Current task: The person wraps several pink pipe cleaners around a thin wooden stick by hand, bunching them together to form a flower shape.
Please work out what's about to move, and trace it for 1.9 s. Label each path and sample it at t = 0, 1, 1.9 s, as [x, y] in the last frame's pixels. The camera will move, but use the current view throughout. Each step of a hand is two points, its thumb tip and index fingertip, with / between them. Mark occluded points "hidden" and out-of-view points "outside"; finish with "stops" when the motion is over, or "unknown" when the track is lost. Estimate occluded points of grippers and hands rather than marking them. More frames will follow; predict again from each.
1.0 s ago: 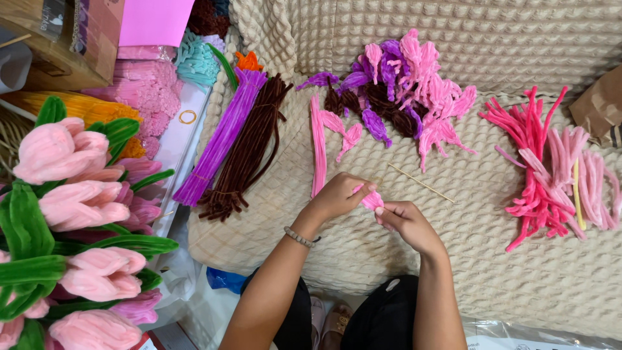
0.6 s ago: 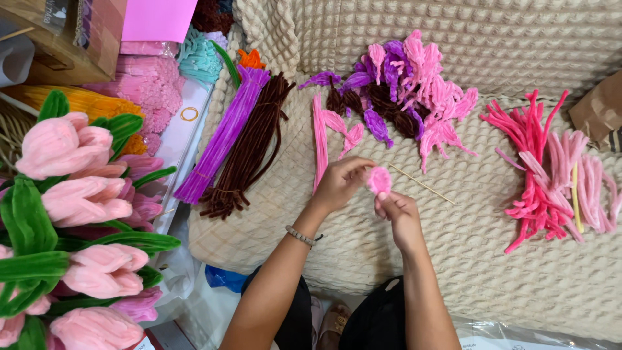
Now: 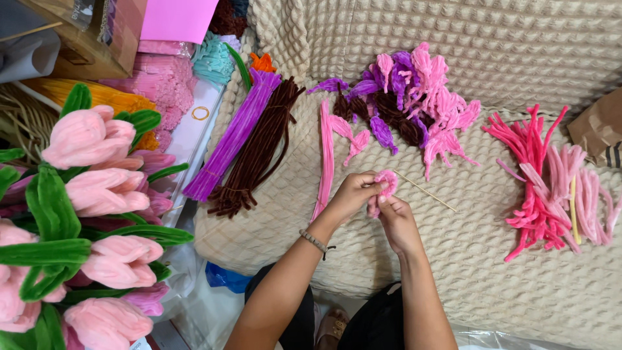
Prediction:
pink pipe cleaner petal: [385, 185] [390, 179] [400, 137]
left hand: [387, 186]/[387, 192] [383, 180]/[388, 181] [346, 174]/[336, 162]
right hand: [379, 195]/[369, 201] [382, 192]/[376, 195] [384, 171]/[385, 161]

